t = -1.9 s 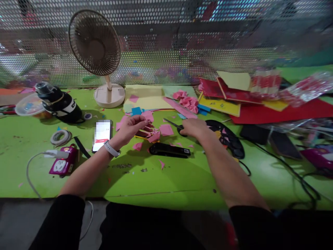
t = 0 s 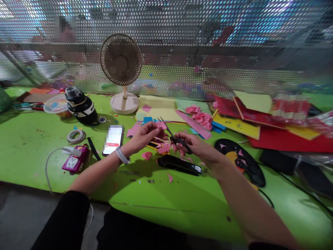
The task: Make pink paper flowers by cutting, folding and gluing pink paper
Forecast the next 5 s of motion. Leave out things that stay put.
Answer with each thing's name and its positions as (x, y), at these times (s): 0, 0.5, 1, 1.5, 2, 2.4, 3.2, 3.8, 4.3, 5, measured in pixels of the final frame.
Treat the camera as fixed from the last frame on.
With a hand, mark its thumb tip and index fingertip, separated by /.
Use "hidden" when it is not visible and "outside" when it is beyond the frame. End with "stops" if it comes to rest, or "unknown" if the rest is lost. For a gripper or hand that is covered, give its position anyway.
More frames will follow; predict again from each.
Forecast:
black scissors: (174, 138) (174, 137) (173, 137) (174, 138) (174, 138) (173, 138) (173, 138) (182, 131) (182, 133) (182, 138)
left hand: (163, 129)/(160, 132) (162, 128)/(159, 132) (160, 127)/(157, 130) (161, 128)/(158, 131) (161, 129)/(157, 132) (160, 128)/(157, 131) (159, 127)/(156, 130) (156, 127)/(157, 127) (151, 124)/(159, 127) (157, 132)/(161, 132)
right hand: (172, 148)/(173, 143) (169, 146)/(174, 143) (169, 146)/(175, 144) (170, 146)/(175, 144) (170, 147)/(175, 145) (169, 146)/(175, 145) (170, 146)/(176, 145) (182, 136)/(188, 139) (182, 138)/(188, 139) (185, 139)/(188, 139)

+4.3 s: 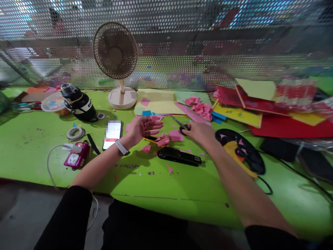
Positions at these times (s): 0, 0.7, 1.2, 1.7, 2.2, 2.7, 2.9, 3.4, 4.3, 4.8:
pink paper flower piece: (155, 119) (160, 126) (166, 134) (166, 136) (169, 133) (175, 128) (169, 135) (168, 142) (163, 147) (161, 142)
small pink paper cutout: (147, 149) (147, 149) (147, 149) (147, 149) (147, 149) (150, 148) (153, 137) (160, 137) hidden hidden
left hand: (149, 118)/(157, 120) (155, 125)/(159, 125) (163, 130)/(165, 131) (165, 133)/(165, 133) (172, 137)/(172, 136) (154, 148)/(144, 151) (153, 141)/(149, 142) (160, 143)/(157, 127) (161, 149)/(162, 148) (158, 142)/(158, 142)
right hand: (181, 130)/(188, 131) (185, 131)/(187, 131) (174, 137)/(168, 132) (167, 133)/(169, 134) (171, 130)/(173, 130) (175, 125)/(178, 125) (168, 132)/(171, 133) (167, 139)/(168, 139) (158, 149)/(159, 144) (163, 141)/(161, 130)

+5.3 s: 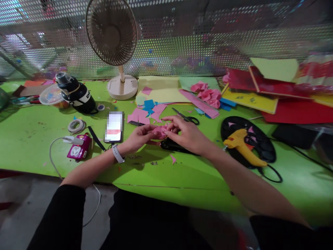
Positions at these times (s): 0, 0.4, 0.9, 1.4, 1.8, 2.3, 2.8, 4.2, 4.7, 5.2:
pink paper flower piece: (161, 132) (161, 132) (162, 130) (161, 130) (161, 130) (161, 129) (161, 130) (163, 149) (166, 155) (163, 148)
left hand: (161, 134)/(161, 131) (160, 133)/(160, 132) (159, 131)/(158, 132) (159, 130)/(157, 133) (159, 130)/(157, 133) (158, 131)/(155, 131) (159, 132)/(156, 132) (163, 149)/(161, 150) (165, 156)/(164, 157) (164, 147)/(162, 149)
right hand: (164, 132)/(160, 121) (163, 132)/(159, 122) (162, 129)/(168, 131) (162, 129)/(168, 131) (161, 129)/(167, 131) (162, 129)/(167, 129) (161, 131)/(166, 130) (180, 152)/(182, 148) (178, 153)/(178, 150) (178, 154)/(176, 148)

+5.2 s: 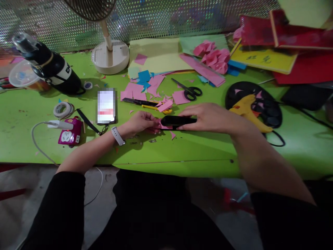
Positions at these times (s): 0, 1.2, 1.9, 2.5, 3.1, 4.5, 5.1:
left hand: (161, 123)/(159, 125) (162, 124)/(159, 123) (162, 122)/(159, 123) (162, 122)/(159, 124) (162, 122)/(159, 124) (201, 119)/(194, 115) (199, 116)/(189, 115)
right hand: (177, 128)/(174, 123) (148, 104)/(150, 86) (149, 103)/(150, 88) (149, 103)/(150, 90) (149, 103)/(151, 90) (145, 110)/(144, 93) (148, 112)/(147, 97)

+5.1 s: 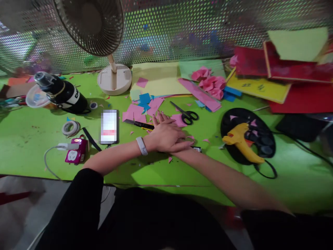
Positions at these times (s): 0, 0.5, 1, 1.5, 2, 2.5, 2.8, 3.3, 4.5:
pink paper flower piece: hidden (156, 148) (154, 138) (170, 118) (167, 110) (166, 110) (167, 110) (167, 111) (169, 119)
left hand: (194, 147)/(186, 142) (153, 145)/(154, 139) (150, 139)/(152, 135) (166, 115)/(169, 105) (170, 109)/(165, 113) (170, 110)/(166, 113) (169, 111)/(166, 114) (168, 111)/(165, 114) (175, 117)/(168, 124)
right hand: (149, 132)/(148, 117) (156, 127)/(154, 121) (163, 145)/(157, 134) (175, 120)/(169, 113) (176, 113)/(173, 106) (176, 113)/(173, 109) (175, 114)/(173, 109) (176, 114)/(173, 111) (170, 123)/(165, 117)

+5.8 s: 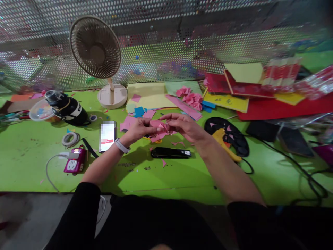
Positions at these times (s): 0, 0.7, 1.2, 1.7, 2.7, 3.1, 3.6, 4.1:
pink paper flower piece: (159, 128) (160, 121) stops
left hand: (164, 130)/(158, 131) (163, 126)/(160, 115) (155, 119)/(157, 115) (155, 119)/(159, 115) stops
right hand: (165, 123)/(160, 121) (164, 119)/(164, 122) (164, 120)/(168, 120) (162, 120)/(167, 116) (163, 121)/(164, 119) stops

